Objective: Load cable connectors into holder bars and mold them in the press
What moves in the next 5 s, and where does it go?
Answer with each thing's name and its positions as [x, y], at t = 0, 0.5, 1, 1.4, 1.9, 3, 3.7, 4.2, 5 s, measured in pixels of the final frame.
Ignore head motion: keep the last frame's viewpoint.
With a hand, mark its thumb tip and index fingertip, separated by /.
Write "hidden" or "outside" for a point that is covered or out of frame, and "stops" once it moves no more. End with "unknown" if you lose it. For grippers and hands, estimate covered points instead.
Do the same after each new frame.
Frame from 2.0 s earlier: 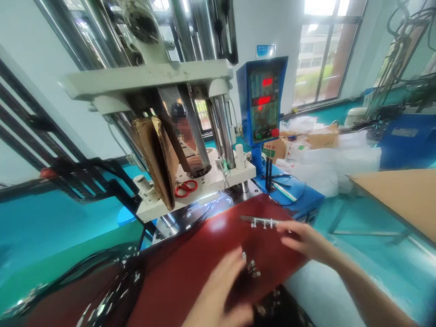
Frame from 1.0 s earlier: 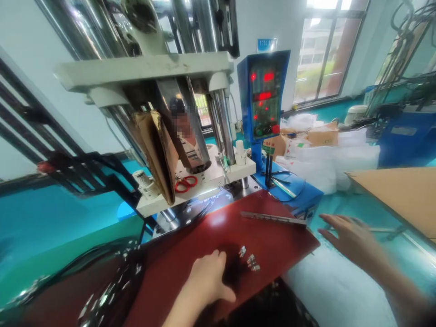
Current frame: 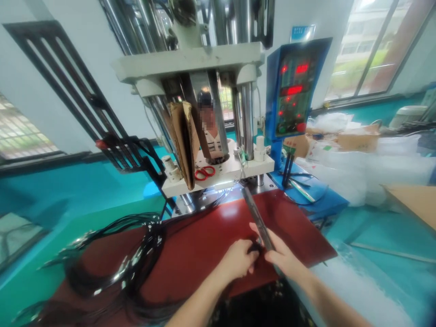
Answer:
metal connector holder bar: [262, 230] [273, 222] [262, 224] [260, 223] [261, 224] [259, 224] [255, 225] stops
black cable bundle with metal connectors: [251, 249] [250, 241] [256, 245] [254, 243] [254, 241] [255, 242] [241, 252] stops
left hand: [255, 253]/[256, 258] [261, 239]/[260, 246] [269, 248]/[269, 256] [263, 240]/[262, 250] [260, 238]/[262, 247] [263, 243]/[259, 246] [259, 240]/[255, 241] [251, 227]/[248, 229] [245, 223]/[246, 232]
right hand: [270, 257]/[254, 226] [267, 237]/[267, 232] [266, 225]/[266, 241] [264, 226]/[263, 241] [266, 227]/[263, 240] [264, 228]/[257, 224] [261, 230]/[255, 225] stops

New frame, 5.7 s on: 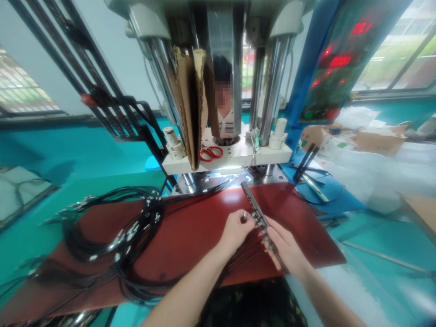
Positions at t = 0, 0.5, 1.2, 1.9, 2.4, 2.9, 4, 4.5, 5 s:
metal connector holder bar: [260, 221] [258, 220] [255, 224] [258, 228] [255, 227] [253, 227] [236, 202] stops
black cable bundle with metal connectors: [242, 250] [240, 250] [232, 250] [231, 251] [233, 248] [232, 246] [230, 224] hidden hidden
black cable bundle with molded connectors: [215, 189] [215, 189] [215, 189] [215, 189] [215, 189] [215, 189] [219, 180] [220, 179] [228, 182]
left hand: [255, 219]/[249, 224] [252, 215]/[249, 222] [249, 215]/[245, 221] [231, 202]/[234, 212] [242, 209]/[235, 216] [240, 206]/[236, 216] [226, 193]/[221, 188] [226, 193]/[222, 186] [230, 197]/[228, 192]
right hand: [267, 226]/[261, 216] [264, 227]/[258, 216] [263, 230]/[256, 219] [264, 229]/[257, 219] [263, 229]/[256, 221] [259, 229]/[252, 219] unknown

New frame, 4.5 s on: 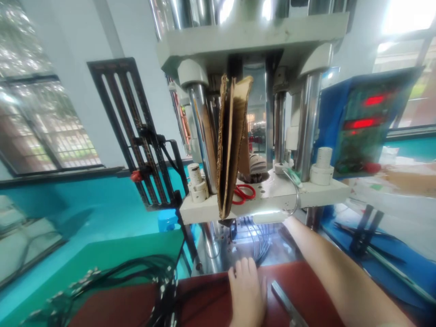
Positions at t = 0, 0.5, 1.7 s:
metal connector holder bar: hidden [263, 222] outside
black cable bundle with molded connectors: [255, 256] [271, 266] hidden
left hand: [261, 275]/[253, 262] [272, 289]/[267, 276] outside

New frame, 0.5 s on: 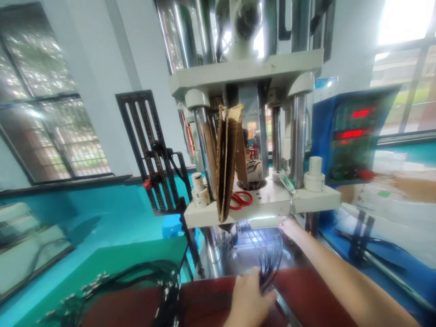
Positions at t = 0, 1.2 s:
metal connector holder bar: [262, 227] outside
black cable bundle with molded connectors: [267, 268] outside
left hand: [270, 293]/[266, 280] outside
right hand: [276, 208]/[273, 213] [412, 322]/[402, 322]

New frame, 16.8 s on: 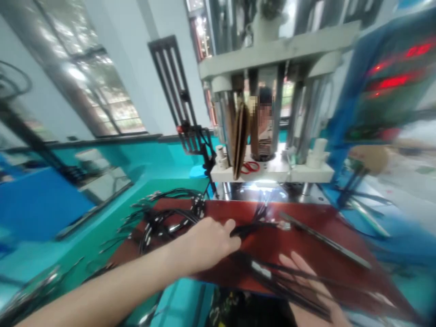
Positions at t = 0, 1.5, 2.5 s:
black cable bundle with metal connectors: [262, 270] [324, 247] [309, 234]
left hand: [224, 246]/[230, 247] [332, 257]/[329, 258] [323, 239]/[320, 241]

